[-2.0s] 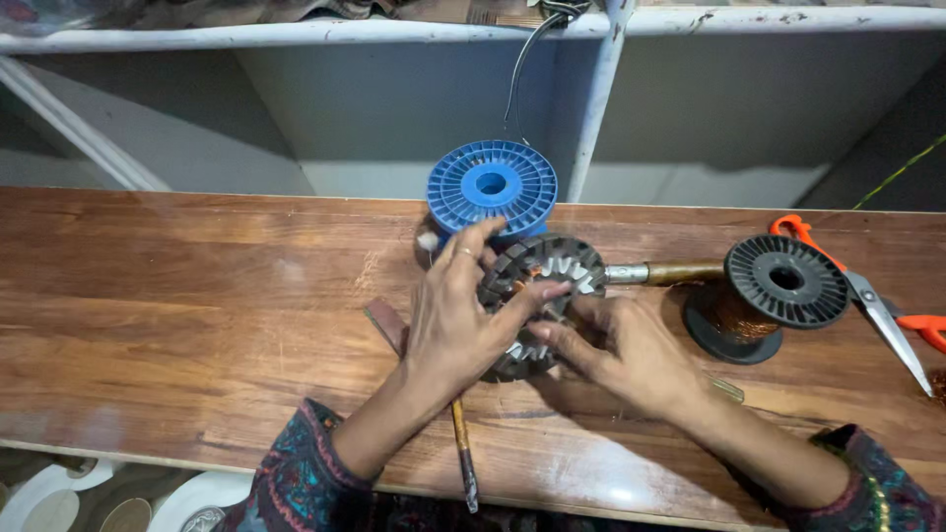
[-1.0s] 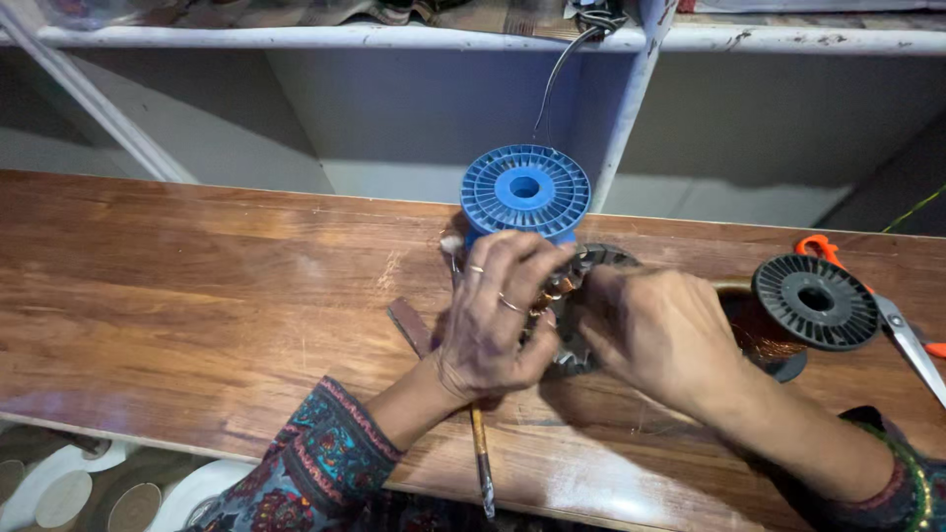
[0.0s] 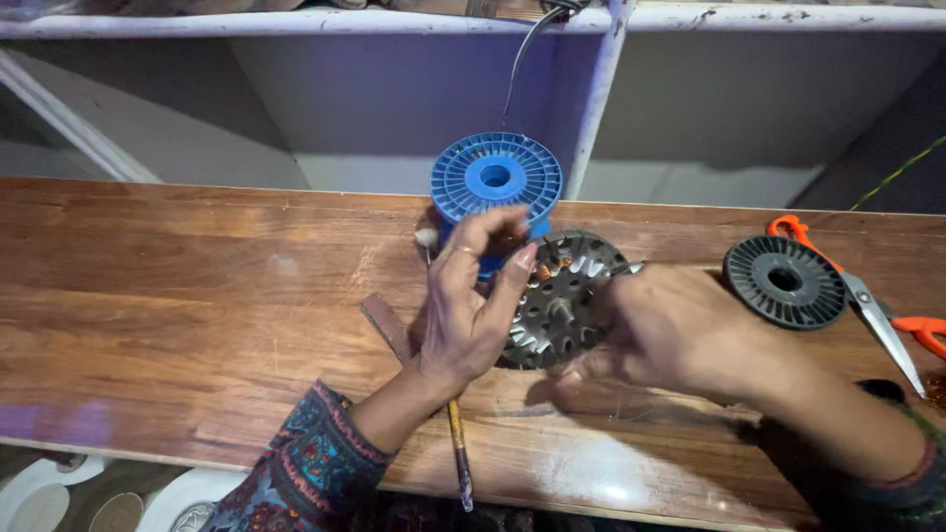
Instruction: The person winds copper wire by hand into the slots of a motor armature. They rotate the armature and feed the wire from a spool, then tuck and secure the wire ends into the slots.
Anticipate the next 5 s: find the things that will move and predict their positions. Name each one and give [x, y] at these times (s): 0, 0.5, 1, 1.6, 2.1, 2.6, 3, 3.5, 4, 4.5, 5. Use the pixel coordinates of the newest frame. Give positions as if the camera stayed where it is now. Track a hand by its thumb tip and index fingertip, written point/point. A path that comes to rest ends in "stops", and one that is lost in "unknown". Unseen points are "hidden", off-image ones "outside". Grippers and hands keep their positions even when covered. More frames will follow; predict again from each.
thin copper wire strand: [611, 264] [612, 260] [561, 275] [607, 265] [622, 307] [600, 225] [595, 218] [700, 198] [708, 154] [657, 190] [608, 225]
left hand: [527, 252]/[526, 210] [536, 259]/[534, 232] [535, 258]/[535, 229] [563, 309]/[573, 273] [622, 396]/[615, 384] [522, 232]/[525, 249] [422, 188]/[435, 207] [497, 250]/[499, 269] [445, 193]/[452, 202] [555, 255]/[565, 268] [593, 241]/[590, 215]
right hand: [589, 369]/[636, 338] [641, 261]/[663, 288] [568, 303]/[591, 295] [679, 320]/[678, 300] [682, 368]/[686, 338] [668, 206]/[662, 248] [656, 205]/[654, 235] [851, 103]/[843, 117] [821, 65]/[848, 78] [727, 131]/[718, 99] [626, 220]/[614, 222]

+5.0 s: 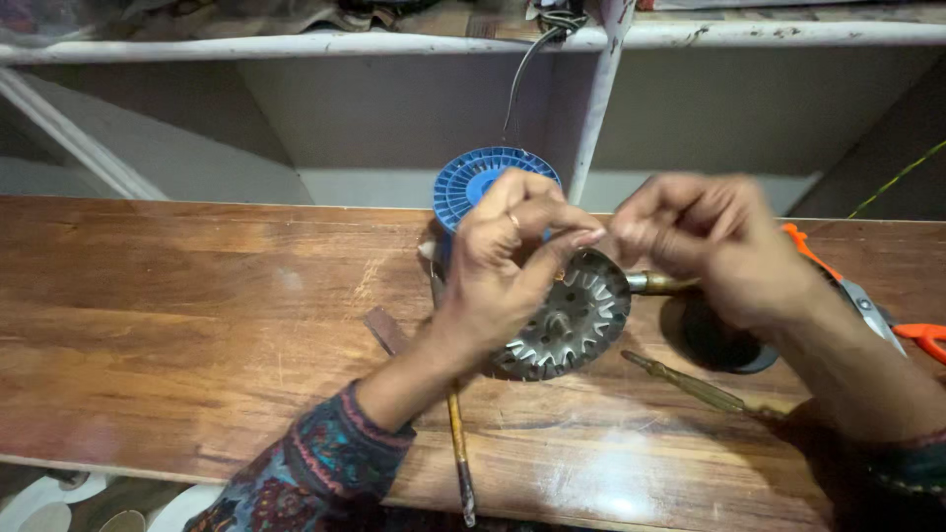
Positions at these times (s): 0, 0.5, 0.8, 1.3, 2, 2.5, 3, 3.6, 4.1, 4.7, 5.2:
thin copper wire strand: [608, 235] [594, 215] [592, 215] [594, 234] [574, 231] [574, 223] [587, 237] [573, 238] [589, 240] [580, 252] [580, 239]
left hand: [594, 251]/[590, 226] [568, 307]/[582, 273] [574, 286]/[574, 269] [592, 262]/[590, 243] [564, 228]/[555, 231] [546, 222]/[545, 225] [578, 226]/[573, 223] [564, 208]/[566, 207] [579, 249]/[578, 233] [570, 248]/[574, 243] [570, 249]/[572, 242]
right hand: [625, 231]/[614, 232] [612, 216]/[601, 209] [609, 222]/[599, 219] [601, 229]/[594, 234] [591, 240]/[586, 243] [601, 232]/[601, 233] [594, 245]/[579, 228] [586, 260]/[581, 261] [592, 253]/[585, 257] [584, 269]/[578, 276] [598, 248]/[590, 241]

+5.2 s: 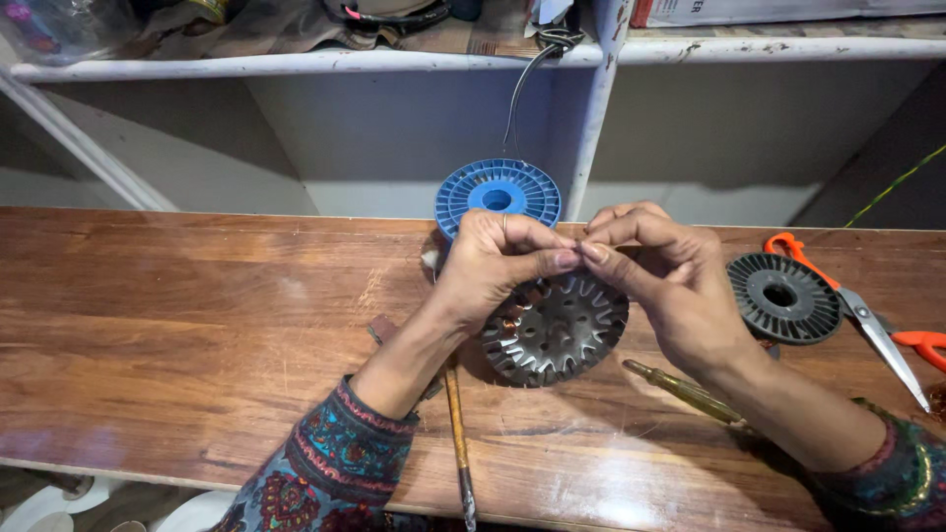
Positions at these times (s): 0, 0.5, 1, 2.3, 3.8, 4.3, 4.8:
thin copper wire strand: [579, 248] [577, 253] [578, 257] [582, 267] [573, 255] [580, 259] [603, 264]
left hand: [569, 258]/[572, 252] [569, 266]/[563, 255] [580, 277]/[564, 268] [575, 279]/[592, 192] [573, 266]/[576, 169] [573, 270]/[581, 181] [575, 270]/[586, 257]
right hand: [597, 257]/[589, 250] [595, 266]/[593, 255] [594, 267]/[590, 257] [632, 287]/[593, 272] [589, 294]/[585, 249] [625, 279]/[597, 255] [621, 275]/[640, 294]

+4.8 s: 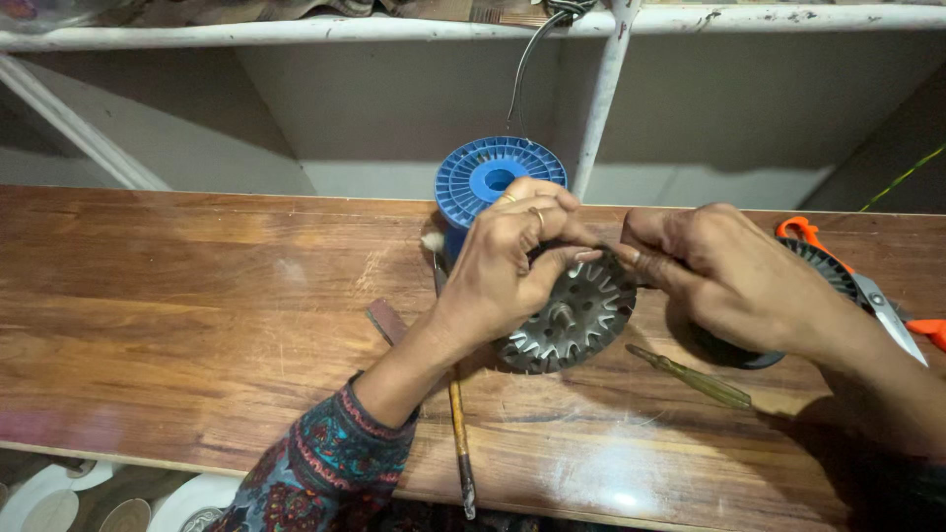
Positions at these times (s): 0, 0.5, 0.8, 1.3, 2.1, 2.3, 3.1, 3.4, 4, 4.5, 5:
thin copper wire strand: [609, 248] [594, 228] [600, 238] [590, 232] [595, 233] [596, 235] [600, 243] [590, 249] [600, 247] [607, 254] [587, 249]
left hand: [580, 255]/[591, 240] [582, 252]/[586, 241] [583, 246]/[584, 240] [578, 248]/[581, 235] [584, 244]/[581, 236] [584, 242]/[580, 234] [586, 254]/[589, 242] [580, 258]/[589, 240] [588, 260]/[595, 247] [575, 281]/[583, 265] [580, 273]/[578, 259]
right hand: [627, 260]/[646, 279] [619, 222]/[601, 215] [620, 244]/[607, 223] [629, 218]/[613, 220] [609, 259]/[604, 220] [638, 262]/[616, 240] [627, 256]/[613, 234] [622, 273]/[614, 284] [624, 247]/[614, 231] [655, 262]/[638, 253] [605, 242]/[606, 258]

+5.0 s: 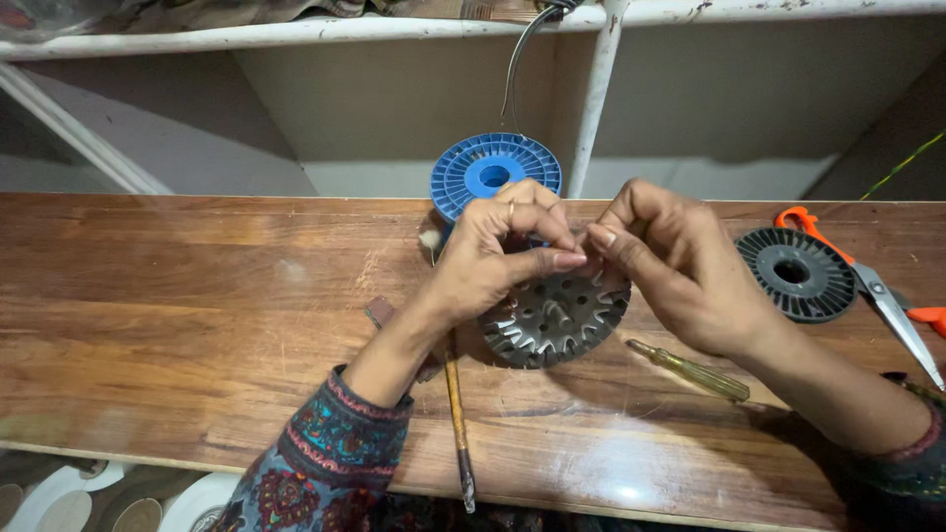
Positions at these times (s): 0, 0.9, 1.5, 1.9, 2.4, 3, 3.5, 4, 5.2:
right hand: [602, 236]/[604, 252] [587, 266]/[598, 278] [624, 242]/[618, 237] [602, 255]/[615, 254] [603, 271]/[608, 261] [596, 261]/[597, 264] [593, 248]/[597, 243] [576, 270]/[581, 238] [594, 253]/[582, 239]

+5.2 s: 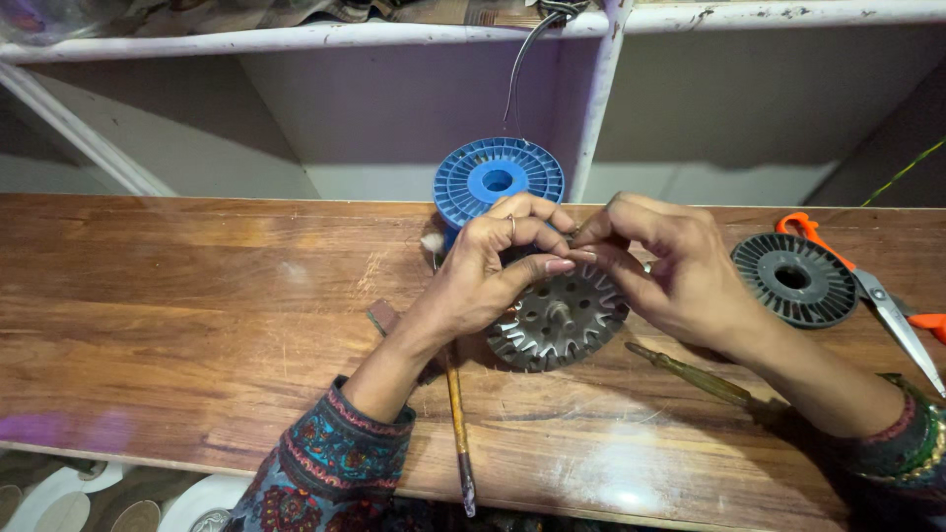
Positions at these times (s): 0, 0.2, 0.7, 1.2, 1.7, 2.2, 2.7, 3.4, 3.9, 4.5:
right hand: [595, 257]/[583, 243] [593, 257]/[581, 239] [589, 269]/[585, 274] [583, 277]/[580, 281] [590, 273]/[595, 265] [585, 280]/[598, 270] [581, 275]/[591, 268] [575, 272]/[587, 264] [575, 270]/[594, 274] [576, 268]/[599, 272]

